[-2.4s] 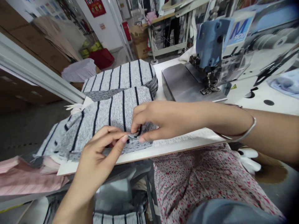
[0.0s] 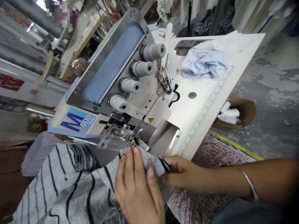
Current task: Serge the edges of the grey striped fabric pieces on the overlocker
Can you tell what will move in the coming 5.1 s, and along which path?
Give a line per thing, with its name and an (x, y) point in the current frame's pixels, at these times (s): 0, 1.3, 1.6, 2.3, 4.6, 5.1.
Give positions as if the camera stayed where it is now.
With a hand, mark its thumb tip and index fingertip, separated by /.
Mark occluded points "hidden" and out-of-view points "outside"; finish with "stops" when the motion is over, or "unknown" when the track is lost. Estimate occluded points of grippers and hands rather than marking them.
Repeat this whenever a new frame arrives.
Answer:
grey striped fabric piece: (100, 190) (113, 174) (145, 175) (152, 178) (142, 175) (137, 174)
left hand: (147, 168)/(136, 147) (156, 189)/(140, 152) (131, 197)/(138, 153) (140, 169)/(139, 154) (190, 210)/(187, 206) outside/(190, 223)
right hand: (159, 184)/(158, 180) (146, 169)/(152, 164) (146, 180)/(149, 163) (160, 204)/(156, 179) (200, 183)/(182, 216) (189, 214)/(186, 214)

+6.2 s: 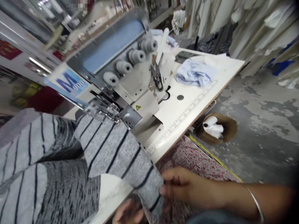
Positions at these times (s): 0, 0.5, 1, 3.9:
grey striped fabric piece: (117, 156) (103, 143) (90, 131) (155, 199)

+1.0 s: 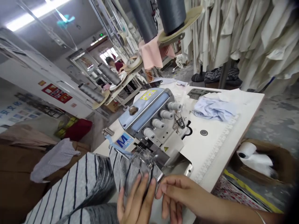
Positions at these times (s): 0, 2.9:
grey striped fabric piece: (131, 174) outside
right hand: (160, 183)/(159, 198) (202, 211)/(194, 204)

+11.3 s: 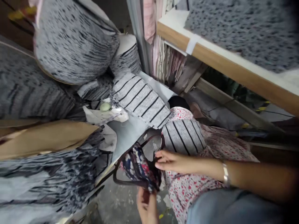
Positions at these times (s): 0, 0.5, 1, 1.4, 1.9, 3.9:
floral handbag with brown handles: (140, 167) (153, 176) (166, 172) (169, 171) (165, 167) (136, 179)
left hand: (152, 184)/(150, 181) (152, 202)/(153, 192) (171, 174)/(159, 170) (166, 176)/(157, 178) (169, 173)/(161, 175) unknown
right hand: (156, 163)/(154, 156) (158, 196)/(148, 186) unknown

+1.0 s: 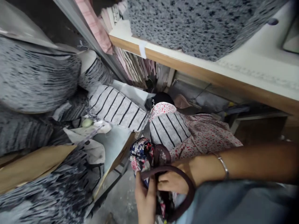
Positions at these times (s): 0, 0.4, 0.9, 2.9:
floral handbag with brown handles: (149, 171) (149, 169) (147, 167) (125, 184)
left hand: (152, 172)/(145, 170) (147, 175)/(142, 178) (149, 171)/(144, 175) unknown

